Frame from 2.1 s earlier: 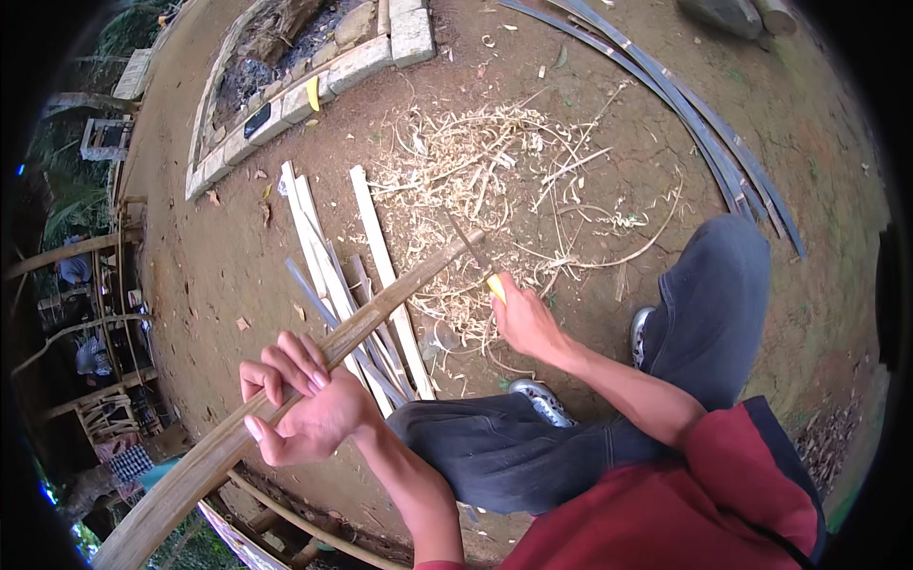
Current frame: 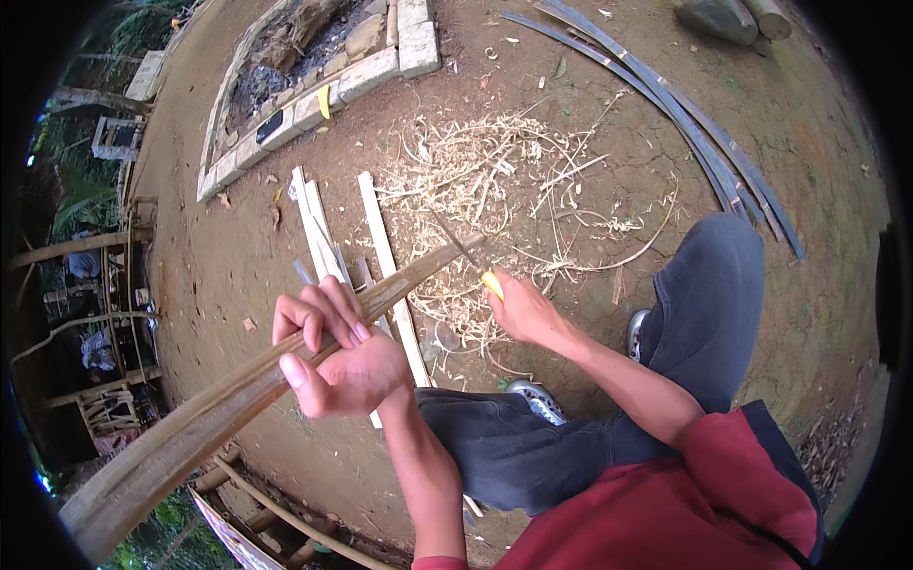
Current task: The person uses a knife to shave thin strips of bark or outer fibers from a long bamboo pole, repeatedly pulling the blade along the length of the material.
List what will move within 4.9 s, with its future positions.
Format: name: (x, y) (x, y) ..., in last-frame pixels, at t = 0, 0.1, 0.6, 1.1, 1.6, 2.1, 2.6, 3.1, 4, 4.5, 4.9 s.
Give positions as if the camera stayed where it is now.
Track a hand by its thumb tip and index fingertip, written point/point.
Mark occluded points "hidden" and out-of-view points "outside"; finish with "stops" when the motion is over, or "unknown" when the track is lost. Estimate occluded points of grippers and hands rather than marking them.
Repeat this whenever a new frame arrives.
long brown bamboo strip: (368, 306) (372, 302) (372, 298) (370, 295) (307, 308) (257, 319) (239, 316) (328, 300) (342, 294) (349, 298) (359, 299)
yellow-handled knife: (476, 266) (477, 241) (473, 251) (488, 254) (467, 248) (473, 232) (471, 236) (476, 239) (479, 272) (458, 240) (468, 244)
right hand: (497, 281)/(501, 272) (495, 275)/(502, 262) (494, 276)/(494, 252) (499, 270)/(499, 254) (490, 277)/(490, 260) (491, 263)/(497, 250) (495, 261)/(503, 254) (491, 271)/(494, 253) (488, 295)/(490, 282) (473, 279)/(476, 265) (476, 282)/(483, 273)

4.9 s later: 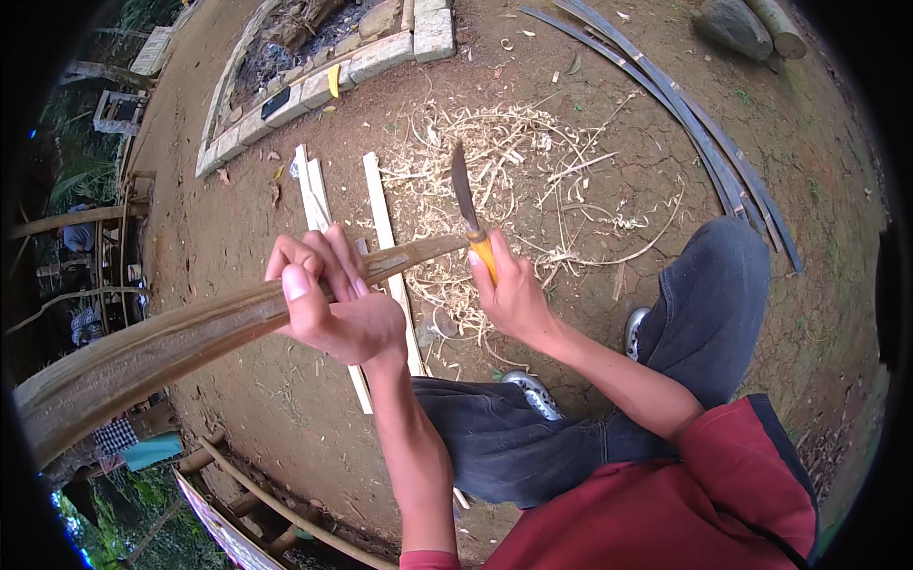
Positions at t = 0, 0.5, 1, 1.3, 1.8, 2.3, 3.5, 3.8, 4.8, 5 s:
yellow-handled knife: (474, 228) (491, 266) (487, 261) (476, 237) (481, 262) (457, 227) (491, 257) (470, 238) (462, 214) (494, 264)
left hand: (279, 265)/(318, 282) (277, 267)/(314, 283) (277, 275)/(313, 286) (279, 281)/(312, 291) (275, 279)/(307, 285) (281, 286)/(312, 291) (285, 278)/(316, 288) (268, 289)/(308, 288) (257, 291)/(296, 293) (259, 286)/(300, 287)
right hand: (481, 267)/(487, 258) (501, 291)/(505, 285) (503, 282)/(504, 268) (490, 268)/(492, 253) (491, 273)/(491, 258) (479, 264)/(478, 247) (504, 276)/(507, 269) (482, 268)/(484, 255) (478, 249)/(479, 244) (495, 274)/(497, 269)

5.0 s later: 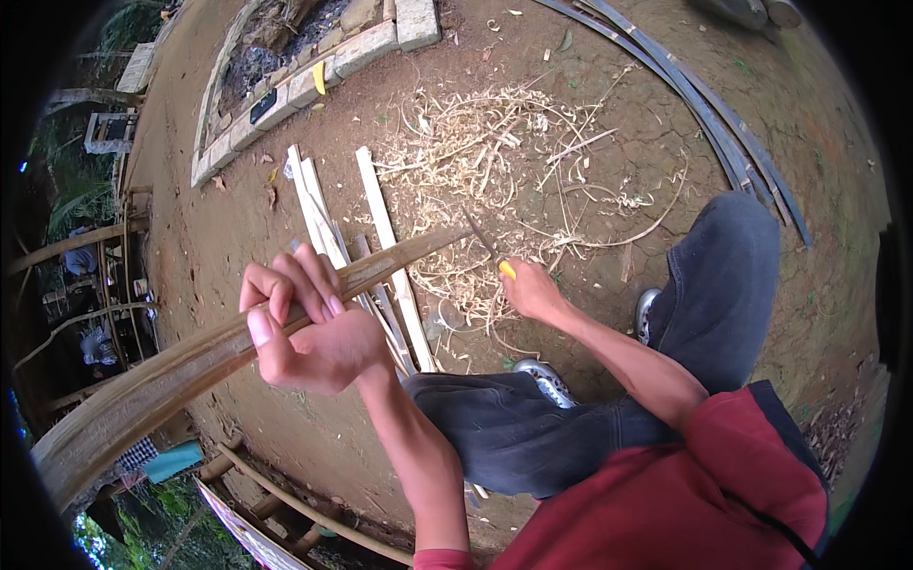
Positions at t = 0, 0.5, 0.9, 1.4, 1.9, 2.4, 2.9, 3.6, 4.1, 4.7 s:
yellow-handled knife: (494, 255) (467, 212) (464, 214) (480, 219) (485, 251) (466, 227) (470, 221) (457, 225) (475, 242) (464, 235)
right hand: (495, 265)/(497, 260) (486, 248)/(489, 241) (479, 249)/(485, 242) (490, 254)/(494, 244) (492, 266)/(497, 259) (479, 254)/(483, 247) (484, 257)/(487, 239) (479, 262)/(479, 249) (496, 264)/(498, 258) (485, 263)/(487, 244)

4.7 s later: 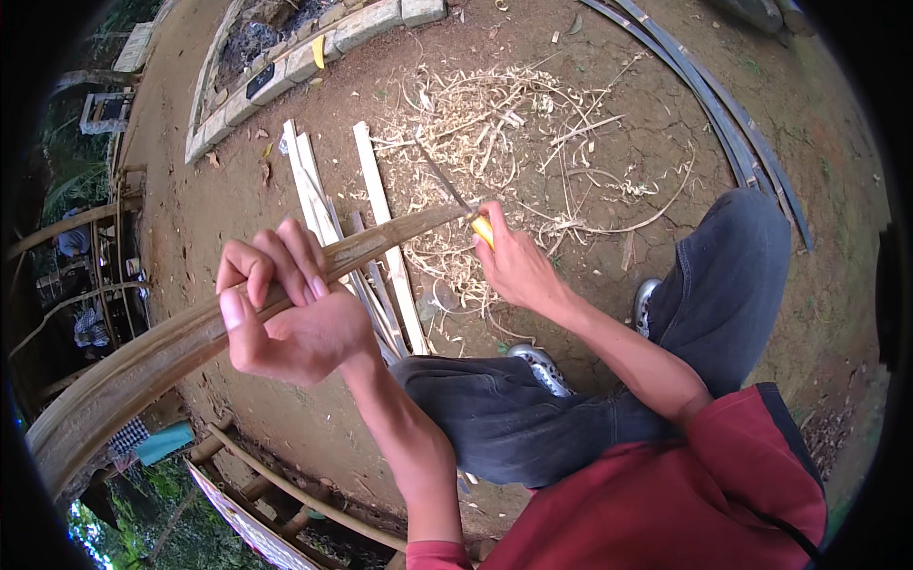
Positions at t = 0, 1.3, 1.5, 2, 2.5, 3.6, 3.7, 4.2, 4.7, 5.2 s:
long brown bamboo strip: (338, 258) (333, 262) (335, 258) (276, 275) (266, 301) (312, 286) (312, 286) (302, 286) (309, 306) (317, 304)
yellow-handled knife: (468, 211) (467, 184) (489, 227) (520, 195) (429, 134) (465, 247) (456, 229) (459, 248) (440, 226) (444, 219)
left hand: (225, 297)/(274, 292) (221, 287)/(268, 288) (219, 282)/(268, 282) (180, 291)/(212, 310) (186, 321)/(216, 332) (210, 306)/(251, 317) (211, 304)/(250, 316) (205, 294)/(235, 297) (220, 312)/(253, 325) (216, 309)/(256, 317)
right hand: (489, 241)/(491, 221) (482, 227)/(484, 212) (500, 248)/(506, 242) (526, 223)/(535, 216) (449, 170)/(456, 162) (481, 261)/(477, 247) (475, 254)/(473, 238) (478, 262)/(479, 254) (459, 251)/(462, 244) (466, 242)/(467, 229)

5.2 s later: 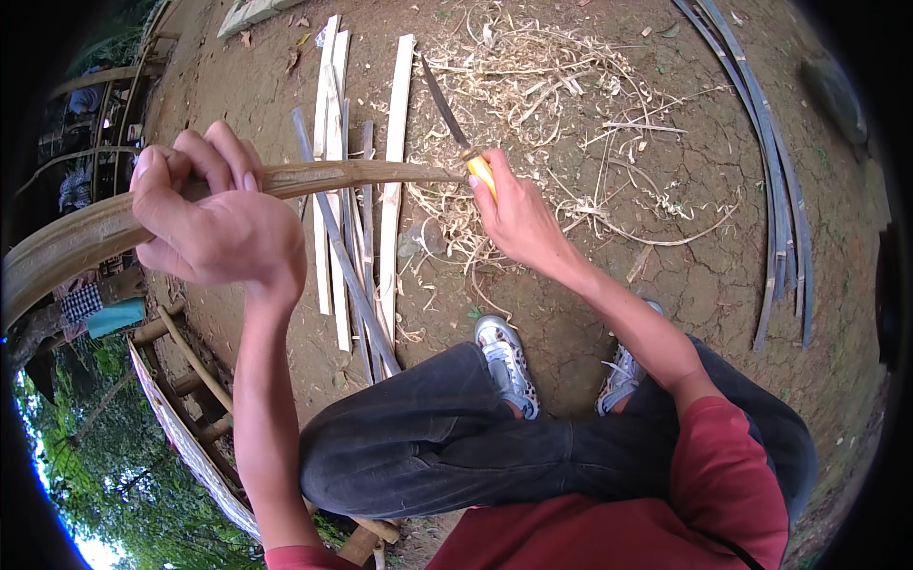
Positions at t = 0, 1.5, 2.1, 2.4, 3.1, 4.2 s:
long brown bamboo strip: (277, 181) (274, 179) (296, 165) (287, 171) (285, 177) (311, 159)
yellow-handled knife: (466, 148) (458, 174) (465, 191) (461, 186) (458, 150) (477, 200)
left hand: (149, 154)/(194, 177) (151, 153)/(179, 196) (158, 136)/(186, 189) (153, 143)/(184, 192) (159, 142)/(188, 188) (175, 125)/(214, 171)
right hand: (481, 181)/(486, 169) (471, 209)/(475, 197) (475, 213)/(480, 206) (470, 210)/(472, 204) (473, 191)/(474, 179) (486, 220)/(491, 219)

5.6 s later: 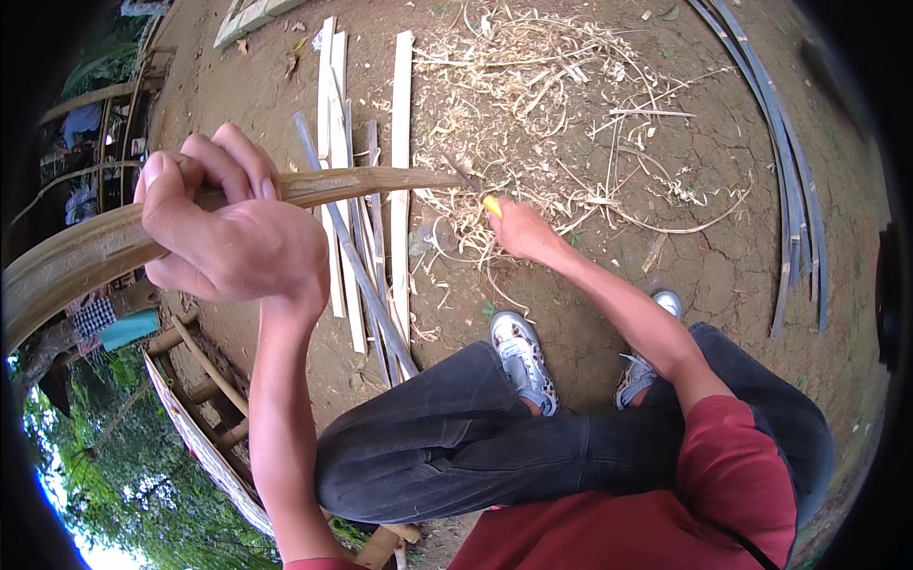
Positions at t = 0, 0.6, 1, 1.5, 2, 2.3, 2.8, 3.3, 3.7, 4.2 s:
long brown bamboo strip: (292, 190) (271, 192) (273, 189) (269, 205) (270, 200) (278, 190) (278, 194) (266, 205) (274, 201) (253, 205)
yellow-handled knife: (479, 194) (472, 157) (479, 205) (467, 183) (463, 183) (480, 203) (483, 201) (475, 196) (485, 197) (475, 198)
left hand: (161, 172)/(196, 204) (155, 179)/(184, 205) (149, 166)/(182, 203) (144, 182)/(181, 215) (147, 183)/(186, 221) (141, 172)/(189, 202) (150, 180)/(190, 217) (146, 192)/(180, 224) (143, 187)/(182, 226) (139, 187)/(175, 220)
right hand: (488, 206)/(496, 207) (482, 187)/(490, 187) (487, 219)/(492, 215) (486, 206)/(493, 203) (480, 213)/(487, 212) (489, 224)/(493, 219) (492, 213)/(497, 209) (490, 217)/(495, 212) (497, 215)/(502, 211) (488, 213)/(496, 213)

